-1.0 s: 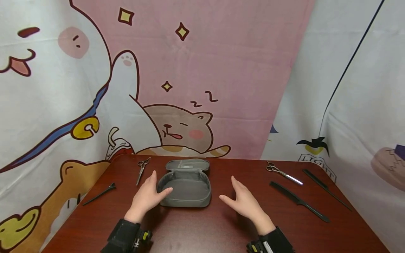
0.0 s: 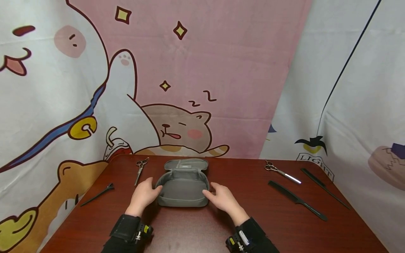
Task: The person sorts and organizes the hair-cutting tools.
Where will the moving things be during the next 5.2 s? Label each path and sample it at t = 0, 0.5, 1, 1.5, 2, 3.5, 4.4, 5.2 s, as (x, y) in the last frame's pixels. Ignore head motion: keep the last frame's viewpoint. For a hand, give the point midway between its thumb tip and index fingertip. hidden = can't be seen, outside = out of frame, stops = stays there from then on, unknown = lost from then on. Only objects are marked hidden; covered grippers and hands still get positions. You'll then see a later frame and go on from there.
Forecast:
gray zippered case: (184, 184) (185, 185) (195, 186) (209, 187) (216, 192) (218, 197) stops
left hand: (158, 183) (161, 188) (170, 188) (184, 190) (192, 194) (195, 201) stops
right hand: (209, 188) (210, 190) (221, 191) (237, 192) (244, 198) (245, 205) (267, 179) (290, 172)

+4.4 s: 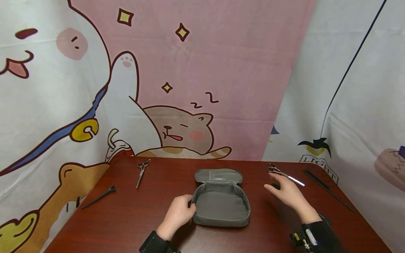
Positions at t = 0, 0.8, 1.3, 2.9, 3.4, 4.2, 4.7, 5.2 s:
silver hair scissors: (284, 174) (284, 174) (284, 174) (283, 176) (284, 177) (282, 168) (270, 166) (256, 167)
right hand: (270, 181) (293, 174) (297, 178) (297, 188) (300, 189) (294, 181) (282, 180) (267, 179)

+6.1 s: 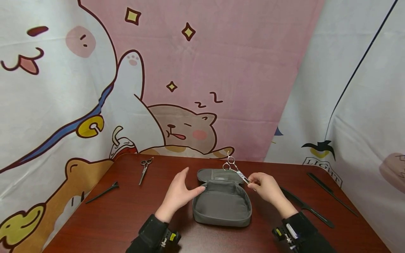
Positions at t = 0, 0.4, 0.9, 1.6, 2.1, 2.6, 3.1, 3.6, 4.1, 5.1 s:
silver hair scissors: (239, 173) (231, 178) (224, 183) (221, 187) (221, 190) (220, 189) (217, 187) (208, 186) (202, 186) (199, 187)
left hand: (198, 178) (205, 174) (213, 176) (213, 180) (212, 186) (211, 186) (206, 183) (198, 184) (191, 184) (187, 185)
right hand: (252, 186) (245, 189) (239, 194) (237, 197) (237, 197) (237, 195) (238, 183) (246, 176) (249, 174) (246, 177)

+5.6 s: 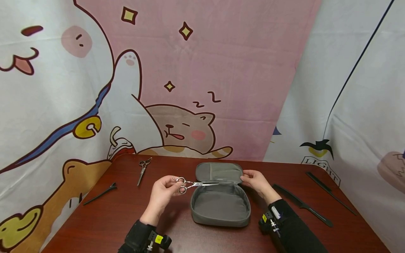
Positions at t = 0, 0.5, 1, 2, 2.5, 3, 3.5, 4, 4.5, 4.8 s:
silver hair scissors: (196, 184) (191, 174) (188, 168) (191, 166) (194, 164) (200, 163) (204, 162) (209, 162) (213, 163) (215, 163)
left hand: (184, 183) (177, 175) (175, 172) (178, 168) (182, 165) (190, 163) (194, 162) (197, 162) (202, 161) (204, 161)

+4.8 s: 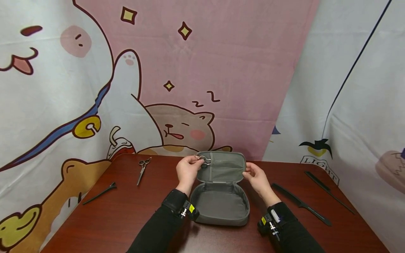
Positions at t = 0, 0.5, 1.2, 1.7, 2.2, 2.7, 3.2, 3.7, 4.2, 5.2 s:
left hand: (203, 160) (204, 160) (204, 163) (199, 171) (200, 187) (197, 198) (194, 201) stops
right hand: (245, 170) (245, 170) (245, 170) (245, 170) (245, 170) (245, 170) (244, 172) (244, 176) (244, 177) (244, 188)

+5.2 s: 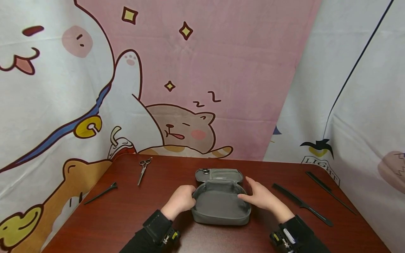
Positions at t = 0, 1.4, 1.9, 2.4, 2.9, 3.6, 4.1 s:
left hand: (195, 201) (186, 181) (167, 171) (154, 167) (145, 169) (140, 176) (140, 178)
right hand: (245, 188) (245, 198) stops

